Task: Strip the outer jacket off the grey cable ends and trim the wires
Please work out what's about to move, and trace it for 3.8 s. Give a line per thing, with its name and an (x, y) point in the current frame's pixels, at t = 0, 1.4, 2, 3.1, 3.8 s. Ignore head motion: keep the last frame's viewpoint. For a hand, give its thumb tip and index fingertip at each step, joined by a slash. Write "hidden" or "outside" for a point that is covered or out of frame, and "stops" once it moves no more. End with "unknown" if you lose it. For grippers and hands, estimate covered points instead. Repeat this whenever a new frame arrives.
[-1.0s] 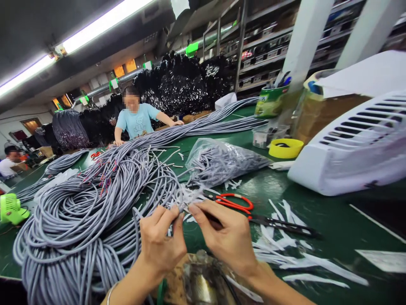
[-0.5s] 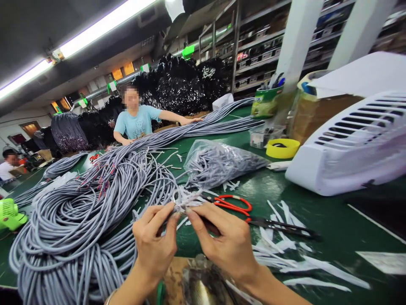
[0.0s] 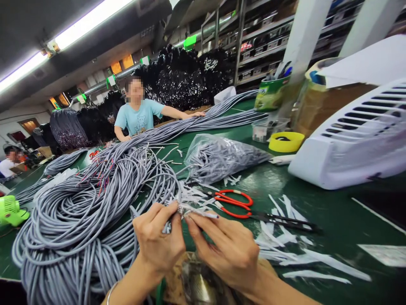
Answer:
small dark thread snips: hidden (226, 202) hidden (208, 221) (259, 211)
grey cable with frayed end: (182, 208) (185, 200) (184, 204) (182, 204) (178, 206)
right hand: (192, 217)/(186, 218) (204, 191)/(205, 195) (194, 207)/(191, 214) (188, 205)/(183, 214) (208, 204)/(203, 196)

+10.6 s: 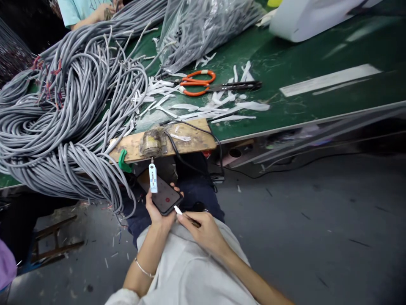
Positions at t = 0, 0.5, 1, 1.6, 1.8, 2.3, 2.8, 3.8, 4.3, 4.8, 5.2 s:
black smartphone: (162, 193) (162, 193) (161, 198) (162, 206) (164, 208) (166, 209) (167, 210) (167, 209) (167, 209) (169, 206) (169, 202)
white charging cable: (180, 213) (179, 214) (178, 229) (190, 237) (188, 236) (185, 237) (185, 239) (183, 239) (184, 240) (185, 240) (182, 235)
small dark thread snips: (193, 221) (192, 220) (189, 232) (201, 217) (200, 213) (192, 208) (191, 208) (190, 206) hidden hidden hidden
left hand: (152, 187)/(165, 181) (152, 187)/(166, 182) (154, 197)/(175, 197) (154, 211)/(171, 216) (156, 213)/(169, 214) (157, 213)/(169, 213) (157, 212)/(171, 211) (158, 207)/(180, 214) (157, 208)/(175, 209) (157, 203)/(178, 205) (156, 198)/(178, 202)
right hand: (178, 214)/(186, 230) (177, 215)/(181, 229) (174, 228)/(186, 242) (186, 217)/(185, 222) (185, 209)/(185, 217) (181, 201)/(173, 188) (180, 204)/(173, 190) (180, 204)/(175, 191) (180, 205)/(176, 192) (180, 201)/(177, 188) (180, 197)/(177, 184)

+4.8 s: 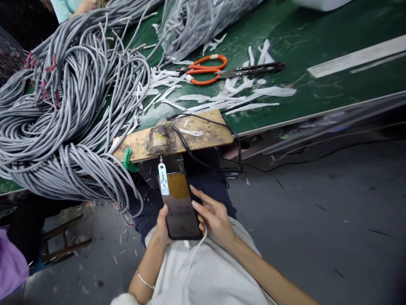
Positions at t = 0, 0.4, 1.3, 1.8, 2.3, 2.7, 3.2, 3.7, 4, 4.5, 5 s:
white charging cable: (200, 243) (197, 239) (196, 240) (196, 239) stops
left hand: (166, 204)/(189, 205) (165, 199)/(189, 202) (163, 199)/(180, 197) (165, 198)/(183, 198) (164, 198)/(182, 199) (166, 199)/(188, 202) (163, 197)/(179, 194) (165, 201)/(191, 197) (166, 201)/(188, 199) (167, 201)/(183, 198) (168, 200)/(184, 197)

